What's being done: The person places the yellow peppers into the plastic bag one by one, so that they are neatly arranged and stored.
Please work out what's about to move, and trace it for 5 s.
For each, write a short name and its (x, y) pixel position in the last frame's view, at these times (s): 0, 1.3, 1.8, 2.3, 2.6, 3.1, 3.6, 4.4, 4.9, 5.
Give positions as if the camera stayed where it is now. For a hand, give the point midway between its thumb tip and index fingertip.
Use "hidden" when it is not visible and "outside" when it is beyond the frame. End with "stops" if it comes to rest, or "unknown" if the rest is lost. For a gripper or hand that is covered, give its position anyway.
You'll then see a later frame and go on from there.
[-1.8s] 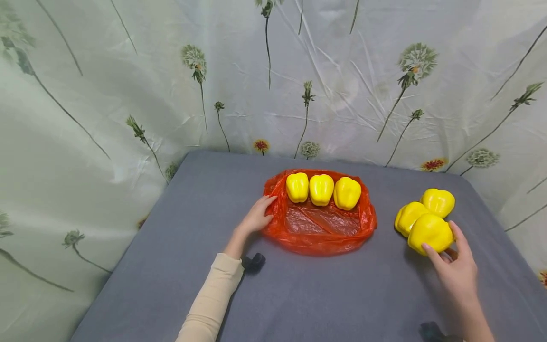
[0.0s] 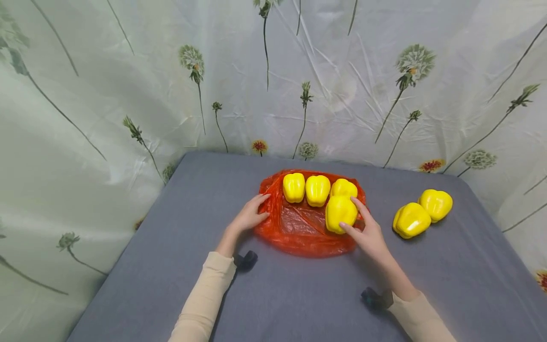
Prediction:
yellow bell pepper: (341, 215) (300, 219) (295, 217) stops
right hand: (345, 211) (301, 218) (298, 216) (298, 214) (306, 214) (330, 213) (354, 208) (405, 195) (430, 197) (434, 198)

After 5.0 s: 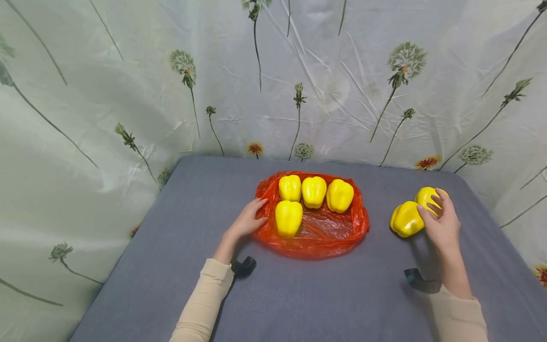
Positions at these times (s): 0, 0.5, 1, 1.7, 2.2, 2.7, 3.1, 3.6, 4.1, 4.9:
yellow bell pepper: (408, 219) (408, 219) (409, 219) (403, 216) (400, 213) (397, 207) (393, 206) (383, 205) (368, 207) (338, 215)
right hand: (429, 196) (431, 205) (424, 210) (412, 210) (405, 208) (405, 202) (400, 200) (389, 200) (373, 203) (341, 212)

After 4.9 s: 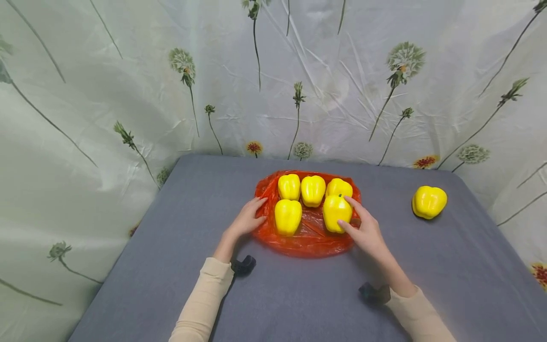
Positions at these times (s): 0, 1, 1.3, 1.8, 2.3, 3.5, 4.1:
yellow bell pepper: (338, 214) (314, 221) stops
right hand: (340, 211) (315, 217) (314, 219) (318, 220) (329, 214) (402, 198) (432, 198)

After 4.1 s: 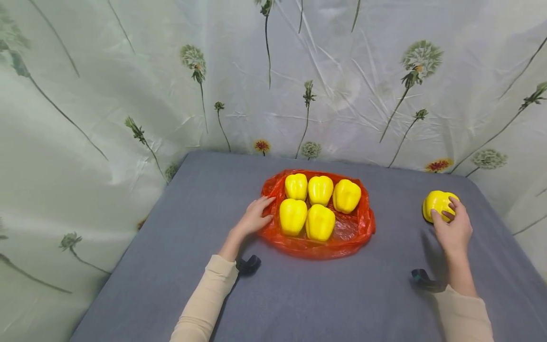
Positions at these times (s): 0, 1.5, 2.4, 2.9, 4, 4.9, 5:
yellow bell pepper: (440, 207) (439, 208) (435, 210) (425, 208) (399, 205) (368, 209) (366, 210)
right hand: (445, 203) (453, 202) (445, 204) (436, 204) (408, 201) (374, 207) (371, 207)

